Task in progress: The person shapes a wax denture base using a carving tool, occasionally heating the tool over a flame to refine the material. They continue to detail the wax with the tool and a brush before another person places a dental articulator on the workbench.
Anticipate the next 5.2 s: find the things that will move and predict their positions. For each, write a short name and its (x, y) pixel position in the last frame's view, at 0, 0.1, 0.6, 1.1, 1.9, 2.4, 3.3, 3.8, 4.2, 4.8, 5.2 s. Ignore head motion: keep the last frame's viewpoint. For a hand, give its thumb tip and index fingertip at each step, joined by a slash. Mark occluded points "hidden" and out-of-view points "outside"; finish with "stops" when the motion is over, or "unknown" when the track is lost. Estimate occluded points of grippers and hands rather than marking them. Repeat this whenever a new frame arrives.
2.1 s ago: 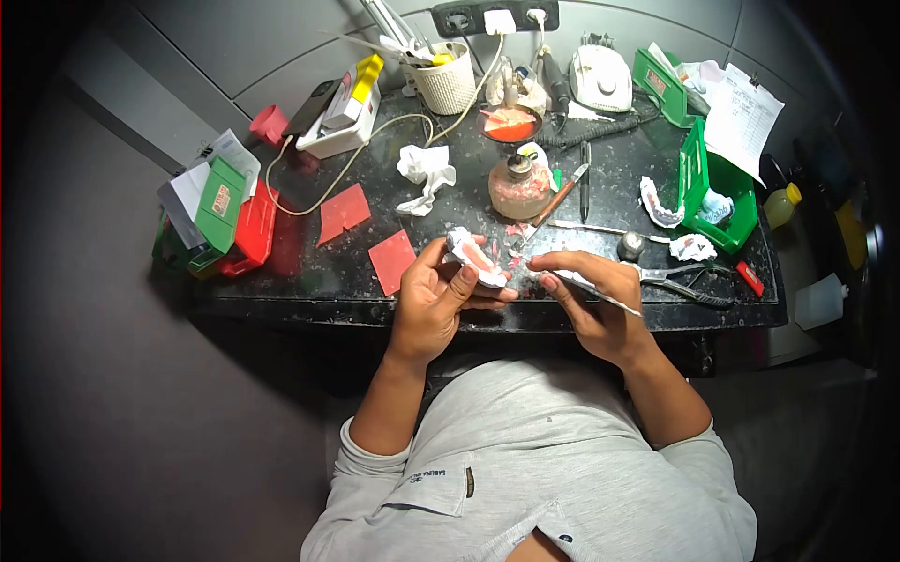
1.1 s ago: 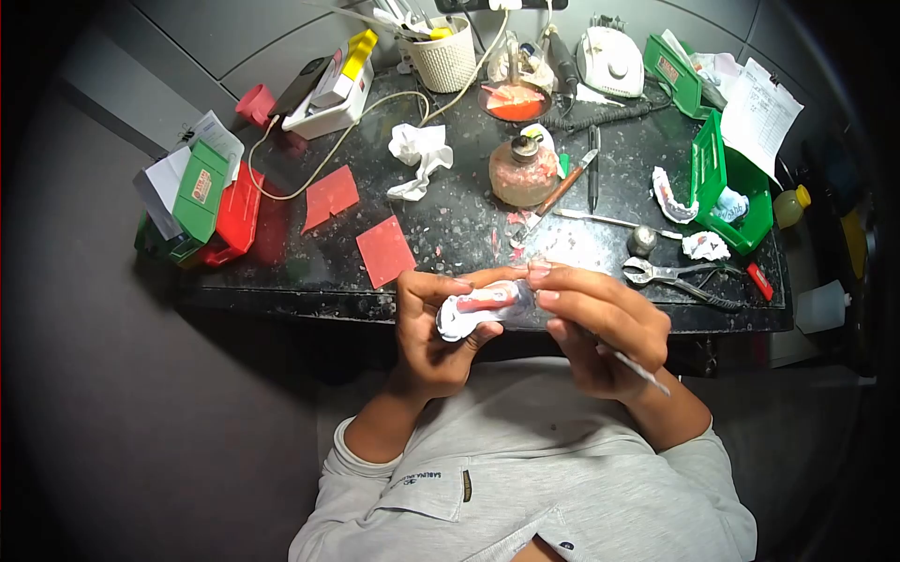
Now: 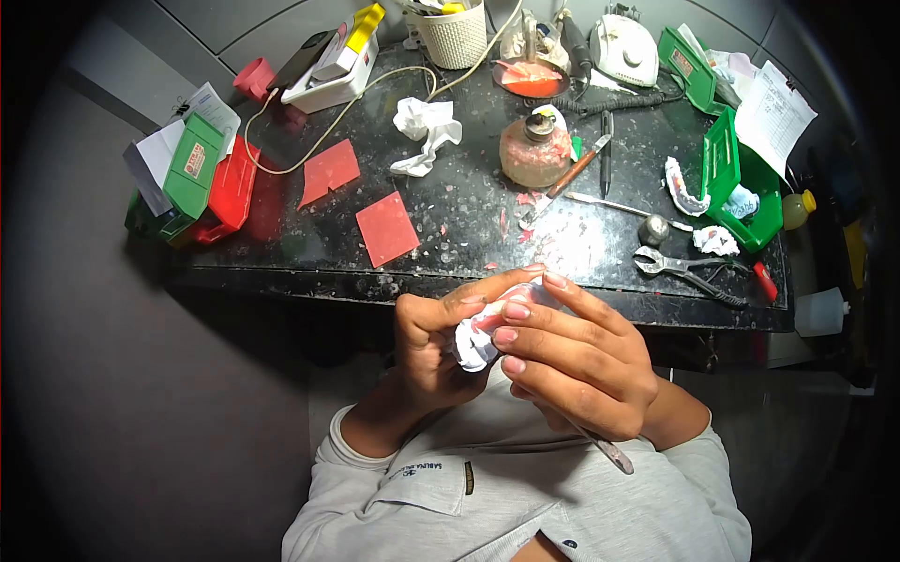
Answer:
white dental cast with pink wax denture: (492, 320) (491, 320) (485, 318) (489, 317) (478, 313) (477, 307) (492, 293) (488, 315) (493, 322) (490, 315) (496, 310)
flat steel carving tool: (588, 434) (586, 433) (577, 426) (595, 407) (589, 409) (589, 405) (601, 377) (629, 287) (609, 301) (604, 303) (606, 292)
left hand: (449, 286)/(531, 268) (445, 284)/(530, 268) (494, 344)/(496, 275) (512, 331)/(474, 294) (498, 327)/(469, 290) (508, 326)/(466, 277) (511, 309)/(483, 246) (466, 312)/(482, 227) (482, 323)/(484, 228) (472, 311)/(483, 233) (480, 310)/(473, 228)
right hand: (520, 383)/(508, 353) (520, 380)/(508, 351) (512, 366)/(505, 347) (531, 339)/(522, 309) (517, 344)/(510, 321) (519, 339)/(512, 317) (534, 307)/(531, 288) (577, 288)/(564, 278) (556, 301)/(537, 284) (558, 295)/(533, 284) (558, 283)/(536, 270)

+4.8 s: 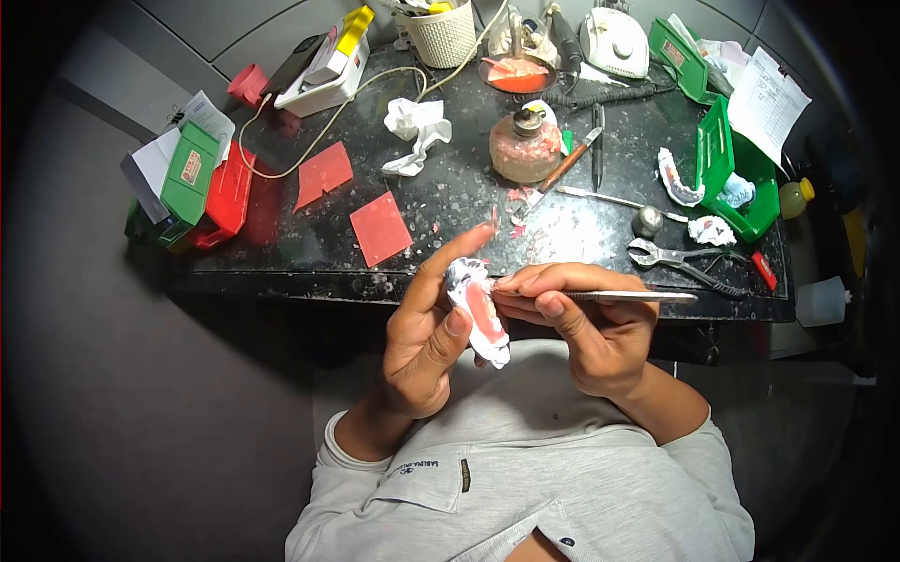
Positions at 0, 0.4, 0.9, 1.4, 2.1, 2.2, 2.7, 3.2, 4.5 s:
flat steel carving tool: (593, 295) (595, 284) (595, 286) (592, 284) (591, 277) stops
left hand: (460, 307)/(471, 230) (468, 305)/(462, 225) (471, 297)/(476, 223) (470, 294)/(473, 223) (472, 295)/(477, 224) (474, 297)/(480, 227) (472, 293)/(475, 224) (455, 286)/(466, 218) (454, 276)/(473, 212)
right hand: (546, 288)/(521, 278) (546, 277)/(523, 265) (540, 278)/(522, 266) (544, 275)/(522, 264) (547, 269)/(522, 261) (545, 276)/(521, 267) (552, 264)/(525, 258) (547, 276)/(523, 266) (550, 272)/(524, 258)

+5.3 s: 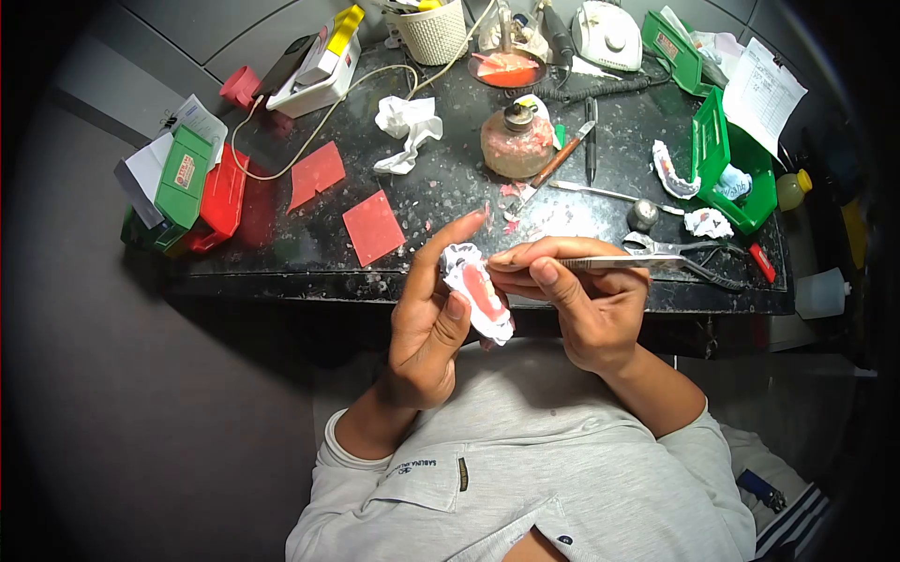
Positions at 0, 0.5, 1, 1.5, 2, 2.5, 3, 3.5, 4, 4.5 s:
white dental cast with pink wax denture: (478, 292) (478, 294) (475, 292) (469, 292) (474, 297) (467, 281) (450, 240) (449, 240) (460, 244) (464, 248)
flat steel carving tool: (585, 263) (584, 258) (570, 268) (585, 264) (640, 346) (567, 324) (556, 255) (556, 240) stops
left hand: (456, 281)/(465, 216) (461, 288)/(464, 218) (449, 285)/(464, 215) (448, 282)/(458, 210) (439, 281)/(471, 218) (444, 265)/(471, 206) (456, 248)/(432, 212) (463, 249)/(438, 204) (470, 253)/(452, 208) (476, 252)/(458, 208)
right hand: (537, 265)/(514, 253) (541, 262)/(516, 253) (531, 272)/(510, 262) (541, 272)/(519, 259) (562, 305)/(549, 276) (531, 273)/(528, 232) (566, 257)/(585, 254) (729, 321)/(737, 295) (768, 246)/(807, 216) (763, 241)/(801, 214)

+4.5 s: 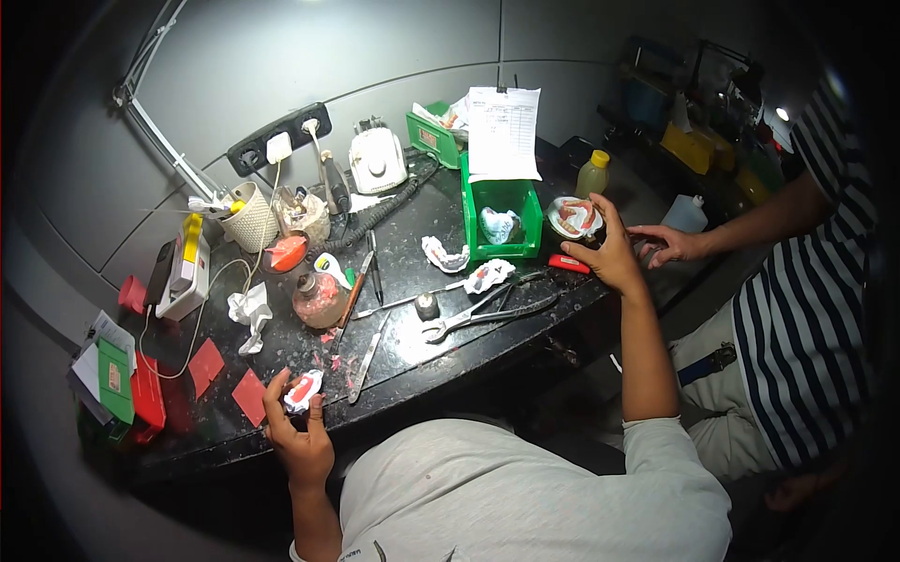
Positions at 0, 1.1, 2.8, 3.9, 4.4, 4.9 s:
metal dental articulator with dentures: (574, 218) (574, 220) (602, 221) stops
right hand: (564, 244)/(592, 193) (554, 238)/(591, 188) (572, 232)/(628, 206) stops

